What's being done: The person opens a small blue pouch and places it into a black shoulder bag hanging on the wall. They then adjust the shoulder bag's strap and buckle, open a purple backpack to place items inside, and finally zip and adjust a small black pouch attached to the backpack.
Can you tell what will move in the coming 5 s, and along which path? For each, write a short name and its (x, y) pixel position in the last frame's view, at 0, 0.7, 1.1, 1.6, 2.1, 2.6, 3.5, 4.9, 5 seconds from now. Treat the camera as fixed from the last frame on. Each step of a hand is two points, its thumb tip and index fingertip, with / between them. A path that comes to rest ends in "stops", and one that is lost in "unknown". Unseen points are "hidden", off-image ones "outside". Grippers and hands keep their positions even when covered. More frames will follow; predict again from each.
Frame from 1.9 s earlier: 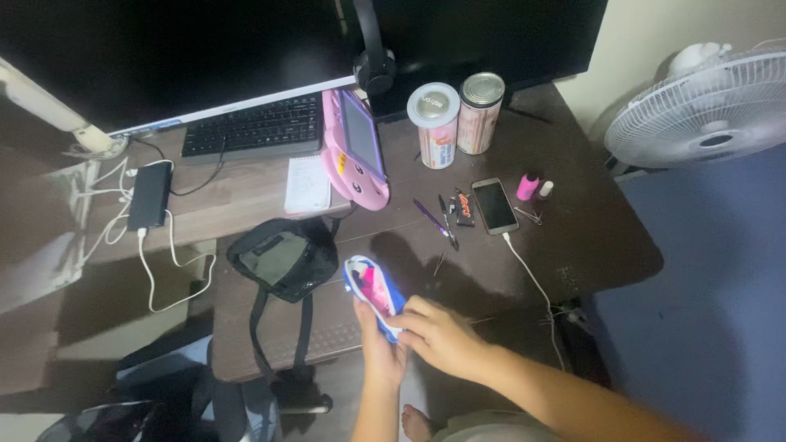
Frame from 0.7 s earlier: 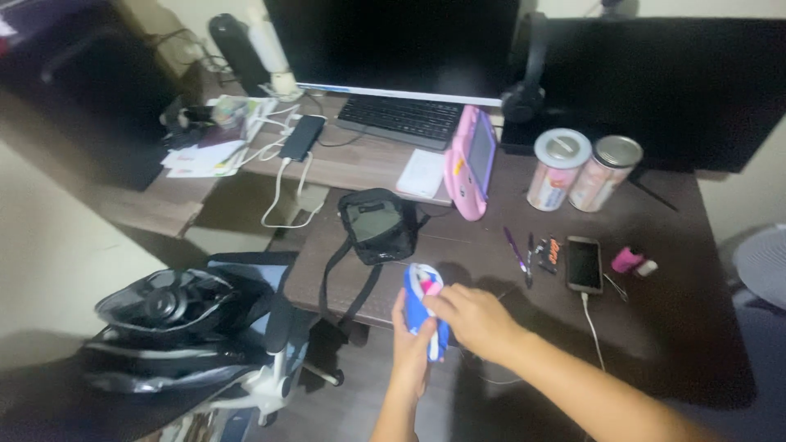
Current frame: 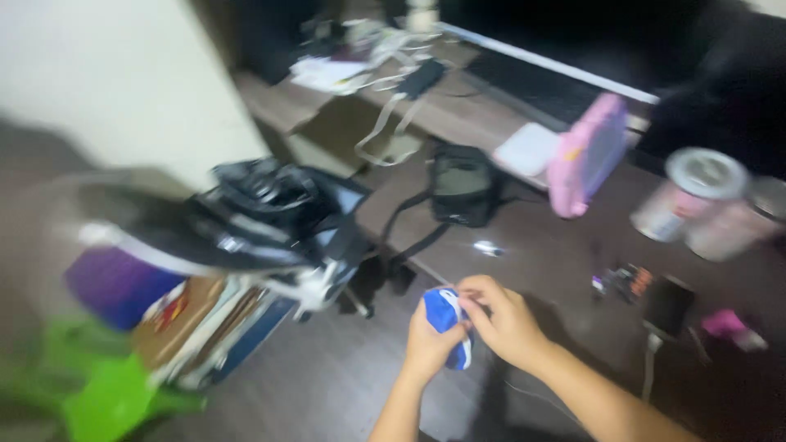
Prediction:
blue zip pouch: (447, 324) (293, 333) (134, 354) (19, 253) outside outside (8, 213) hidden hidden
left hand: (467, 325)/(453, 292) (310, 344)/(300, 334) (166, 365)/(161, 351) (80, 325)/(73, 313) outside outside outside outside outside
right hand: (463, 302)/(464, 287) (287, 347)/(271, 310) (111, 359)/(97, 333) (44, 251)/(27, 230) outside outside outside outside outside

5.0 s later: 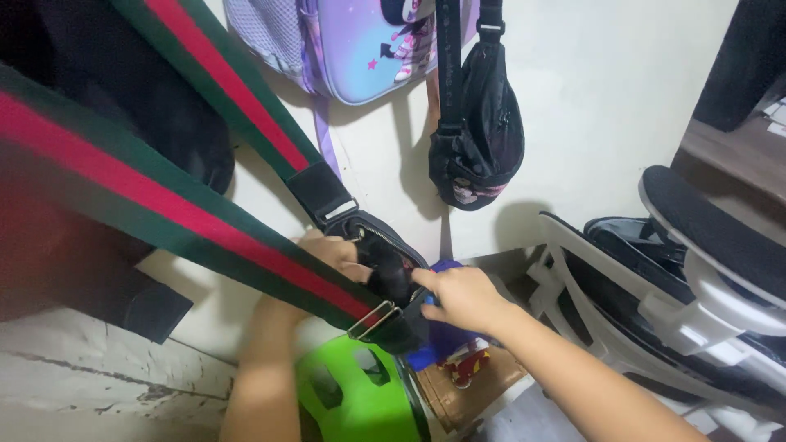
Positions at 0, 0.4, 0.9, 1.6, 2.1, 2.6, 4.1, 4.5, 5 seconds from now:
blue zip pouch: hidden (462, 339) (399, 334) (410, 329) (500, 352) outside outside outside outside
black shoulder bag with green and red strap: (388, 282) (363, 295) (340, 319) (336, 316) (332, 271) stops
smartwatch with pink band: (356, 271) (318, 241) (325, 242) (378, 236) (521, 242) outside outside outside outside
left hand: (367, 274)/(342, 274) (336, 224)/(306, 239) (333, 212)/(324, 216) (321, 221)/(357, 202) (456, 364)/(426, 317) outside outside outside outside
right hand: (425, 312)/(417, 280) (404, 333)/(388, 281) (330, 285)/(335, 246) (376, 264)/(359, 261) (501, 270)/(495, 252) outside outside outside outside

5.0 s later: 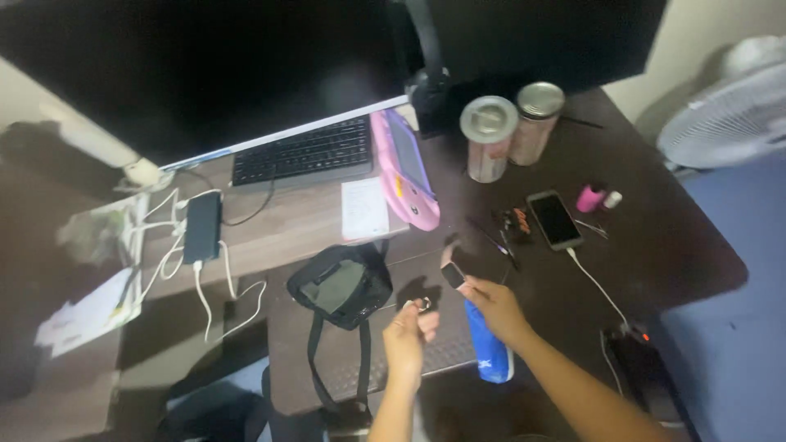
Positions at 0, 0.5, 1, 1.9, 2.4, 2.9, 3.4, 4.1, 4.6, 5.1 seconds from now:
blue zip pouch: (489, 343) (507, 324) (478, 363) outside outside outside hidden hidden hidden hidden
smartwatch with pink band: (453, 275) (458, 290) (533, 288) hidden hidden hidden hidden hidden hidden hidden
left hand: (411, 308)/(422, 303) (458, 318)/(460, 314) (494, 367)/(472, 355) outside outside outside outside outside outside outside
right hand: (466, 290)/(463, 281) (474, 282)/(473, 279) (438, 310)/(435, 315) outside outside outside outside outside outside outside

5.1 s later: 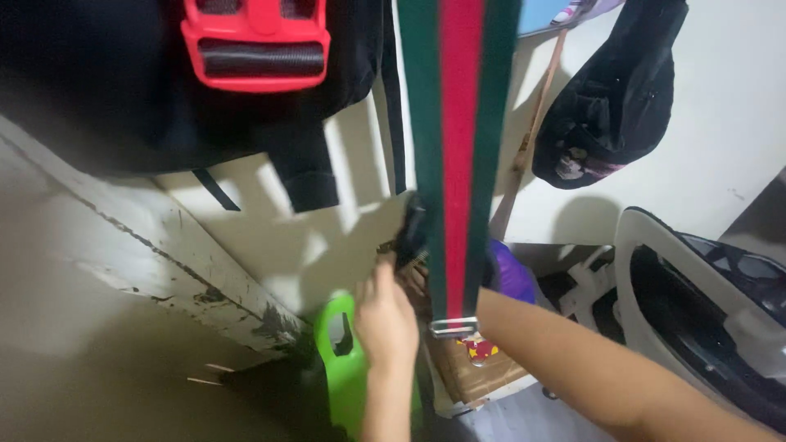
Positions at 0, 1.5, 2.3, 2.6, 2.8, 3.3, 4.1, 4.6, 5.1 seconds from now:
black shoulder bag with green and red strap: (424, 270) (470, 338) (485, 354) (490, 351) (497, 337) (490, 339) (490, 331) (508, 330) (501, 333)
left hand: (392, 281)/(385, 254) (438, 303)/(453, 283) (470, 315)/(492, 300) (468, 313)/(488, 296) (463, 304)/(480, 294) (478, 321)/(479, 317) (446, 294)/(453, 296) (487, 297)/(491, 291) (511, 293)/(524, 285)
right hand: (432, 267)/(422, 268) (453, 349)/(443, 331) (489, 357)/(495, 353) (488, 362)/(481, 348) (483, 361)/(475, 323) (463, 394)/(461, 363) (444, 384)/(448, 336) (436, 358)/(432, 316) (513, 386)/(502, 361)

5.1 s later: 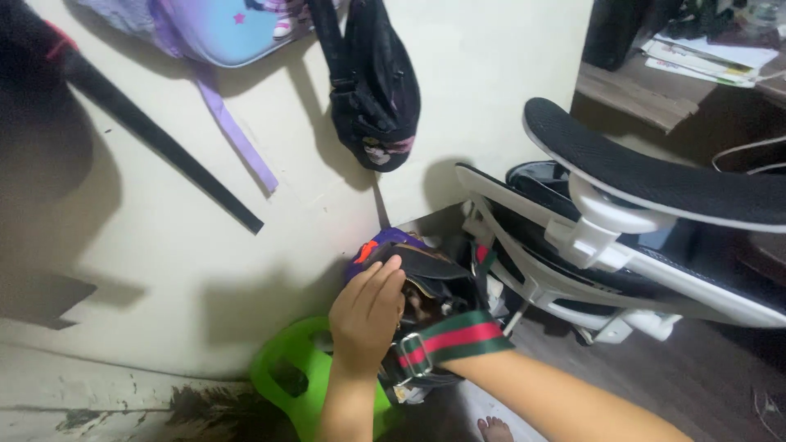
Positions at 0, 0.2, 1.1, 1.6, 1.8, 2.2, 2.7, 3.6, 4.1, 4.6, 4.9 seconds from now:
black shoulder bag with green and red strap: (432, 307) (425, 301) (429, 307) (420, 307) (409, 308) (399, 318) (435, 381) (414, 305) (454, 194) (340, 244) (312, 209)
left hand: (395, 281)/(398, 270) (402, 281)/(401, 275) (396, 285)/(400, 276) (379, 275)/(378, 269) (366, 276)/(363, 269) (356, 281)/(355, 271) (365, 274)/(362, 267) (19, 63)/outside outside outside outside
right hand: (465, 347)/(447, 330) (476, 350)/(459, 333) (403, 304)/(385, 299) (412, 346)/(399, 328) (424, 358)/(406, 341) (482, 216)/(458, 158) (353, 229)/(350, 200) outside outside outside outside

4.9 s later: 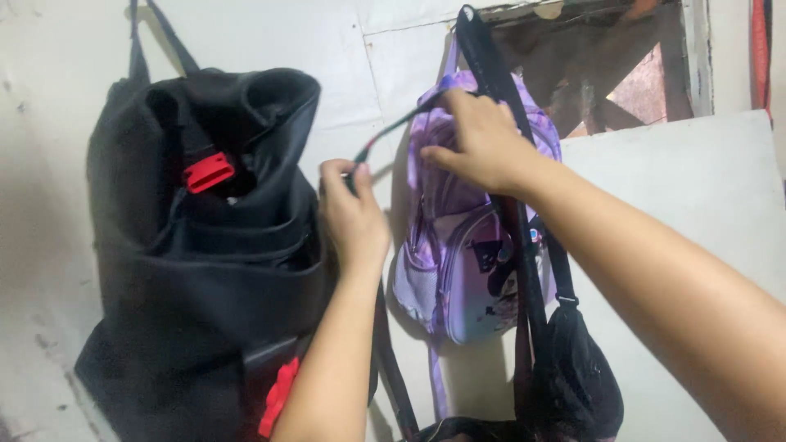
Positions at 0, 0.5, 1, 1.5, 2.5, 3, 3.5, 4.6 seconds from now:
black shoulder bag with green and red strap: (473, 432) (501, 218) (447, 145) (464, 171) (404, 402) stops
black backpack with red buckle: (209, 264) (209, 264) (209, 264) (209, 264) (233, 284) (243, 285) (220, 308) (228, 292)
left hand: (365, 167)/(355, 168) (335, 103)/(324, 116) outside/(300, 12) (369, 47)/(352, 42) (373, 311)/(356, 292) (316, 337)/(261, 287) (280, 283)/(204, 216) (187, 223)/(182, 230)
right hand: (426, 154)/(443, 101) (386, 92)/(390, 22) (339, 4)/outside (376, 69)/(367, 10) (251, 171)/(244, 165) (216, 169)/(214, 158) (142, 119)/(132, 92) (197, 175)/(170, 144)

